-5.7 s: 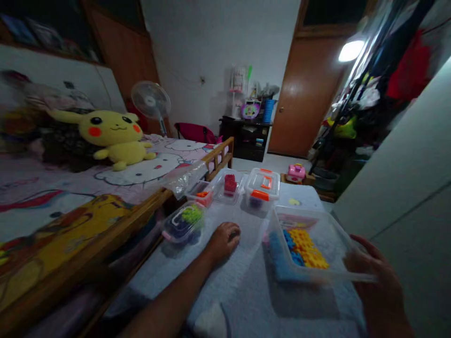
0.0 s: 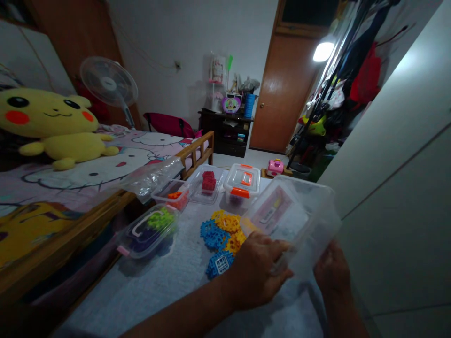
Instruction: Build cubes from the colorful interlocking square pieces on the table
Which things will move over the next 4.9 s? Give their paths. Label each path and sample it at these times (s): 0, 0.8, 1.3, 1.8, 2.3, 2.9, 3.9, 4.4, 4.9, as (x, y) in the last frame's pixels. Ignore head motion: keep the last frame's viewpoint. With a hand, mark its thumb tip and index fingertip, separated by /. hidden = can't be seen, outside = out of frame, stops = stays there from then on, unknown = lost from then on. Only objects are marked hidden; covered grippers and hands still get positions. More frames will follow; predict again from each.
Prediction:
large clear plastic bin: (290, 223) (292, 218) (293, 215) (296, 200) (284, 179) (281, 175) (282, 173) stops
left hand: (290, 275)/(294, 254) (267, 234)/(273, 235) (274, 228)/(280, 214) (230, 201)/(229, 186) (229, 204)/(230, 187) stops

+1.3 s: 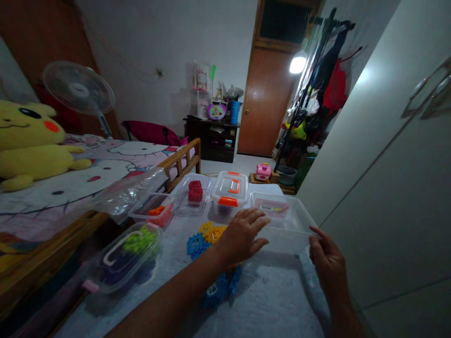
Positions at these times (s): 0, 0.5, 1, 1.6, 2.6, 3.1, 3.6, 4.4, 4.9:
large clear plastic bin: (280, 222) (283, 205) (271, 184) (268, 180) (269, 178) stops
clear lid with orange handle: (230, 186) (230, 186) (230, 186) (230, 186) (230, 186) (230, 186) (230, 186) (230, 186) (229, 196)
left hand: (263, 237)/(268, 221) (218, 212)/(216, 196) (217, 215)/(218, 197) (217, 216)/(217, 197) (217, 216)/(217, 197) (217, 216)/(217, 198) (218, 216)/(215, 196) (215, 205)/(212, 198) (216, 204)/(207, 198)
right hand: (310, 238)/(311, 230) (300, 218)/(306, 217) (284, 189)/(291, 188) (282, 184)/(284, 182) (278, 181)/(279, 177) (279, 180)/(280, 178) (272, 184)/(273, 182) (242, 203)/(245, 201) (227, 211)/(237, 205)

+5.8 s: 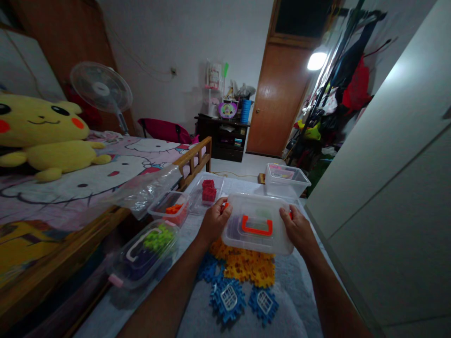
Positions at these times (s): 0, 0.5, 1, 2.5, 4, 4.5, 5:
clear box with orange latches: (256, 226) (258, 225) (257, 222) (263, 220) (247, 222) (243, 212) (240, 225)
clear lid with orange handle: (256, 223) (259, 220) (260, 216) hidden (304, 234) stops
green and purple interlocking squares: (254, 225) (255, 226) hidden (262, 225) (247, 218) (237, 231) (237, 251)
left hand: (232, 208)/(234, 201) (228, 203)/(231, 202) (229, 206)/(230, 200) (241, 214)/(234, 205) (219, 230)/(214, 204) (214, 224)/(213, 222) (213, 227)/(212, 226)
right hand: (282, 209)/(279, 211) (292, 210)/(281, 212) (274, 219)/(270, 215) unknown

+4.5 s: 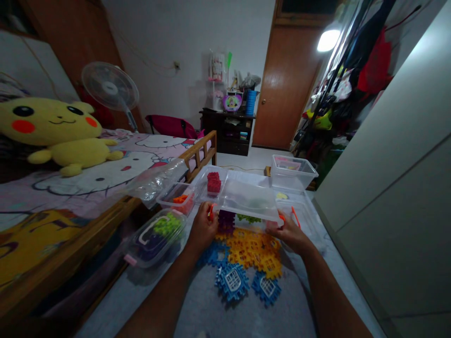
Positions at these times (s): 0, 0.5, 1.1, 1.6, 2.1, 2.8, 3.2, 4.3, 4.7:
clear box with orange latches: (247, 202) (243, 213) (255, 214) (261, 200) (247, 218) (247, 216) (253, 220) (253, 228) (258, 228)
clear lid with orange handle: (299, 220) (299, 220) (299, 220) (299, 220) (299, 220) (306, 214) (319, 207) (252, 219) (263, 218)
green and purple interlocking squares: (238, 218) (238, 236) (247, 247) stops
left hand: (218, 213)/(218, 211) (217, 215)/(216, 214) (221, 220)/(220, 208) (219, 220)/(218, 208) (206, 206)/(210, 203) (206, 202)/(208, 195) (214, 208)/(215, 195) (226, 211)/(222, 197) (226, 212)/(222, 196)
right hand: (266, 230)/(265, 215) (267, 236)/(265, 220) (278, 231)/(280, 218) (289, 224)/(291, 220) (295, 217)/(286, 229) (309, 222)/(305, 223) (321, 208)/(318, 205) (272, 227)/(262, 218) (303, 213)/(297, 206)

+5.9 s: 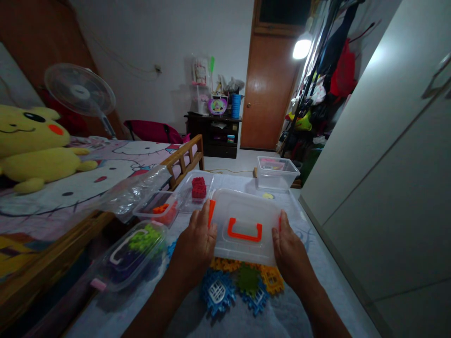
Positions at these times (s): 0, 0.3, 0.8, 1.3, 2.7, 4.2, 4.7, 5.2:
clear box with orange latches: (245, 231) (243, 228) (251, 201) hidden (242, 169) stops
clear lid with orange handle: (245, 225) (243, 223) (252, 194) hidden (243, 162) stops
clear clamshell container: (197, 190) (197, 190) (197, 190) (197, 190) (197, 190) (198, 195) (214, 203) (208, 220)
stack of red interlocking squares: (199, 188) (199, 188) (199, 188) (199, 188) (199, 188) (201, 191) (218, 205) (213, 221)
left hand: (219, 227)/(215, 203) (214, 221)/(208, 201) (206, 215)/(210, 206) (219, 230)/(215, 220) (218, 229)/(214, 219) (210, 224)/(214, 224) (193, 210)/(201, 206) (198, 213)/(215, 209)
right hand: (272, 228)/(279, 209) (278, 223)/(276, 211) (275, 206)/(272, 207) unknown

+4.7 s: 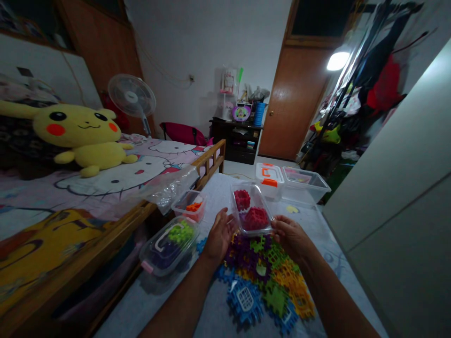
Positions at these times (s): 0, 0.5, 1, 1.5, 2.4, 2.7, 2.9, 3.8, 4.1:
clear clamshell container: (251, 209) (245, 225) (246, 224) (248, 221) (245, 227) (243, 225) (244, 227) (251, 233) (259, 236)
stack of red interlocking squares: (251, 212) (246, 227) (246, 228) (246, 228) (244, 232) (238, 227) (240, 230) (250, 241) (262, 248)
left hand: (224, 213)/(230, 209) (230, 216)/(245, 215) (229, 214)/(243, 214) stops
right hand: (270, 222)/(275, 222) (266, 236)/(264, 238) (269, 233)/(268, 231) (273, 236)/(273, 217) (262, 245)/(263, 230) (265, 245)/(270, 230) (282, 233)/(284, 223) (289, 230)/(290, 224) (295, 229)/(296, 224)

